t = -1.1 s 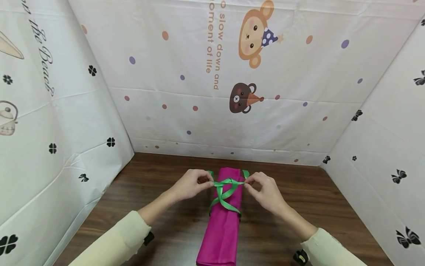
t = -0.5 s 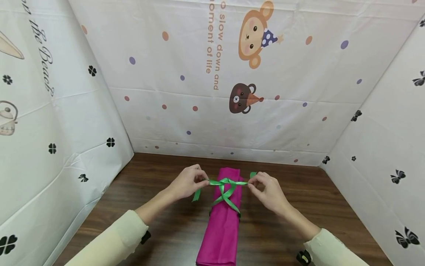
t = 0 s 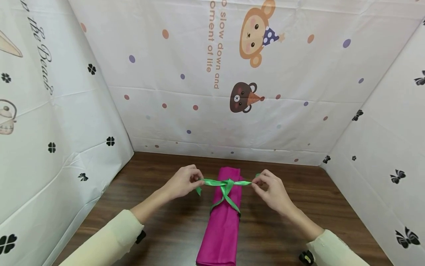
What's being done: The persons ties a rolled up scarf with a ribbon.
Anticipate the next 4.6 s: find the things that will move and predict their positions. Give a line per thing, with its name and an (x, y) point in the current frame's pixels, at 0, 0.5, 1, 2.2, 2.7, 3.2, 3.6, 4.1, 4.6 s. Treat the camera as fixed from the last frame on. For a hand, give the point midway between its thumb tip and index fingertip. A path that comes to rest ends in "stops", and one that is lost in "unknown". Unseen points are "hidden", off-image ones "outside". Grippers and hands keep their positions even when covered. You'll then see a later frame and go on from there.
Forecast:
green satin ribbon: (227, 185) (226, 188) (225, 189) (225, 196) (225, 197) (225, 198) (225, 198) (225, 200) hidden
left hand: (204, 185) (198, 186) (194, 187) (182, 190) (174, 190) (170, 192) (167, 194) (167, 197) unknown
right hand: (255, 187) (258, 188) (262, 190) (271, 199) (274, 200) (276, 202) (278, 204) (274, 205) unknown

